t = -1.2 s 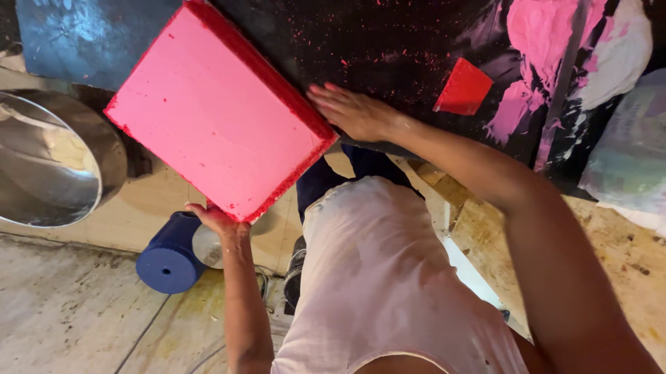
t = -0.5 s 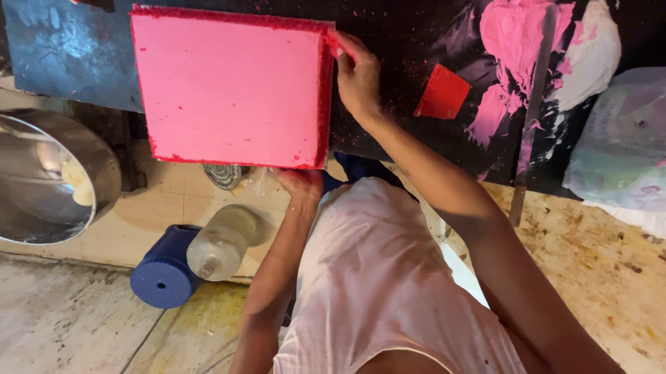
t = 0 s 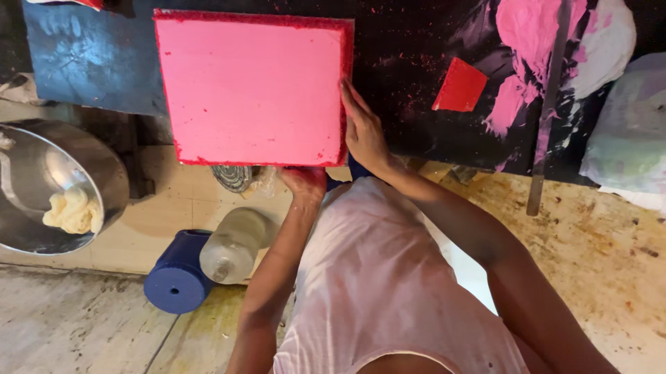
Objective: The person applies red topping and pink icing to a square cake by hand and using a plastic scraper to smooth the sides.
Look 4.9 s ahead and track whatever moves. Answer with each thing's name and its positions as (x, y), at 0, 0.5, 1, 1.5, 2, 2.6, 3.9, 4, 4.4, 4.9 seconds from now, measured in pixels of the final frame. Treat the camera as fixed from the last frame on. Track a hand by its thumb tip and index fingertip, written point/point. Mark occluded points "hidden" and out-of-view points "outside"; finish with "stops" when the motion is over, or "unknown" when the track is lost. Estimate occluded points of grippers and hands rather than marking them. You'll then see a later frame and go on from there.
pink iced cake with red sides: (253, 90) (266, 87) (294, 82) (314, 74) (327, 90) (333, 93) (369, 74) (368, 77) (381, 77) (381, 77)
left hand: (271, 153)/(289, 133) (182, 174)/(201, 134) (182, 162)/(217, 124) (164, 135)/(160, 108) (192, 58)/(213, 17) (207, 143)/(251, 132) (238, 101)/(264, 124) (236, 110)/(255, 124) (164, 77)/(162, 72) (62, 66)/(27, 21)
right hand: (350, 111)/(344, 81) (393, 66)/(394, 51) (412, 52)/(400, 63) (437, 83)/(420, 63) (436, 111)/(418, 78) (419, 163)/(409, 159) (448, 144)/(425, 155) (452, 143)/(436, 149) (353, 58)/(333, 89) (116, 82)/(96, 31)

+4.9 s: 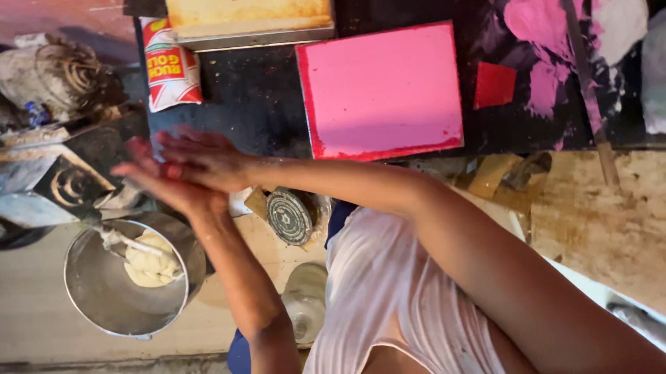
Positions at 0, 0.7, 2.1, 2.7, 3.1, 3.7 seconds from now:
long icing knife with wooden handle: (588, 83) (588, 83) (603, 151) (617, 117) (564, 113) (567, 109)
left hand: (144, 167)/(124, 145) (198, 132)/(147, 137) (466, 189)/(466, 159) (491, 172)/(488, 173) (461, 161)/(459, 163) (435, 168)/(436, 165)
right hand: (179, 170)/(163, 140) (455, 90)/(474, 83) (531, 183)/(515, 184) (499, 144)/(493, 136) (505, 117)/(504, 107) (629, 60)/(637, 53)

